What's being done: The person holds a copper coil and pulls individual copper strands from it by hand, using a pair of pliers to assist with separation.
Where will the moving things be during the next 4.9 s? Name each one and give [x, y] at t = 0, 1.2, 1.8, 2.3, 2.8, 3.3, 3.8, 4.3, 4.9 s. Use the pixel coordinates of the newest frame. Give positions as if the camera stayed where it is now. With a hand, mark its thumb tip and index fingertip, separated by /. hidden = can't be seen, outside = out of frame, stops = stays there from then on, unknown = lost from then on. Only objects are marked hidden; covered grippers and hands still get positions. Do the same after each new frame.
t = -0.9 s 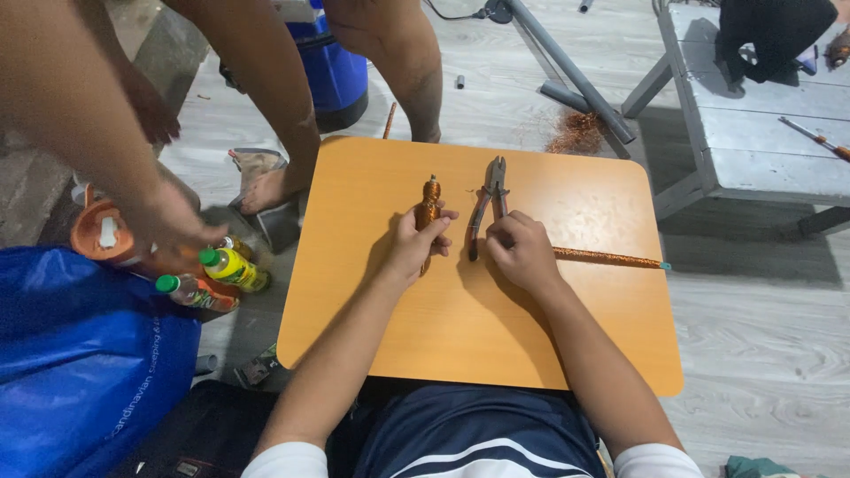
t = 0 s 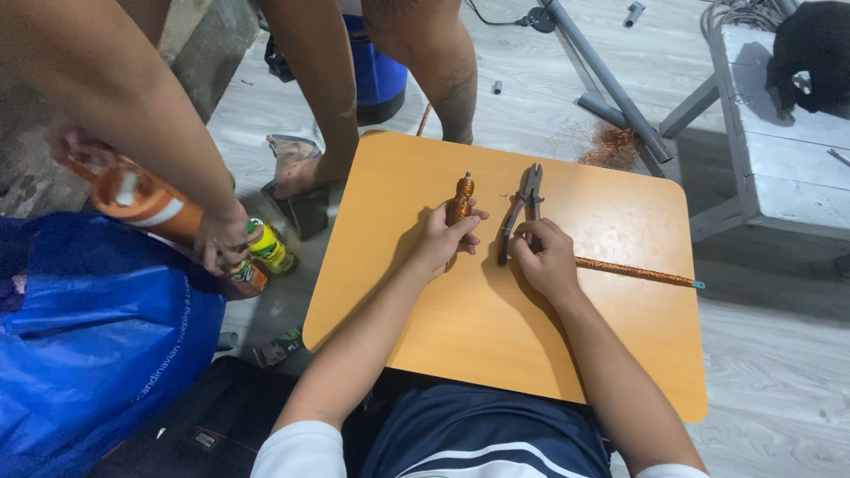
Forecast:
tapered copper wire coil: [458, 216] [463, 218] [473, 228] [464, 224] [474, 233] stops
left hand: [477, 218]/[473, 203] [483, 221]/[482, 204] [494, 231]/[494, 214] [483, 225]/[483, 211] [495, 235]/[497, 220] stops
right hand: [519, 236]/[516, 233] [522, 233]/[517, 228] [500, 245]/[497, 242] [510, 235]/[519, 222] [517, 234]/[518, 235] [520, 228]/[523, 231] [497, 240]/[499, 232] [521, 229]/[524, 233] [530, 226]/[528, 223]

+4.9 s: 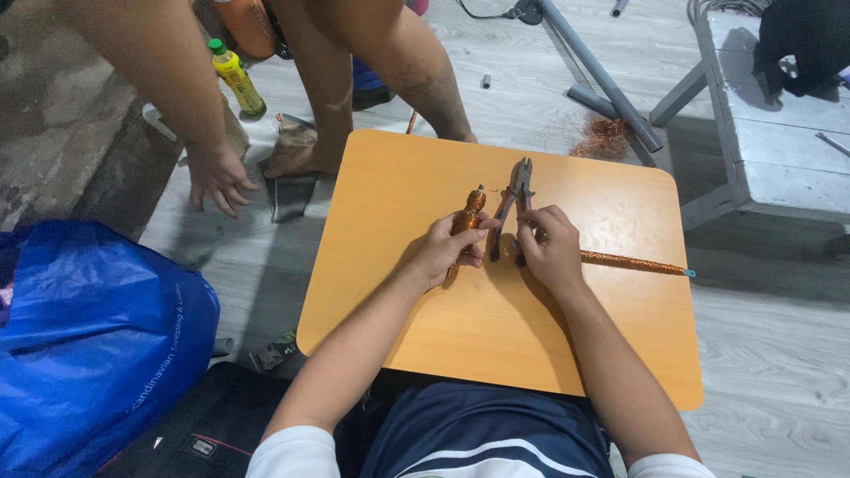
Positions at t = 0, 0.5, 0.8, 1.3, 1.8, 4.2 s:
tapered copper wire coil: [466, 228] [465, 226] [469, 229] [475, 232] [483, 247] [483, 246]
large blue plastic bag: [98, 345] [98, 345] [98, 345] [98, 345] [98, 345] [141, 273]
left hand: [485, 231]/[486, 215] [485, 229]/[485, 214] [487, 235]/[487, 218] [492, 244]/[495, 218] [496, 255]/[509, 230] [2, 234]/outside
right hand: [522, 222]/[520, 218] [523, 222]/[522, 221] [507, 230]/[510, 212] [495, 233]/[489, 232] [472, 245]/[481, 261] [493, 247]/[476, 260]

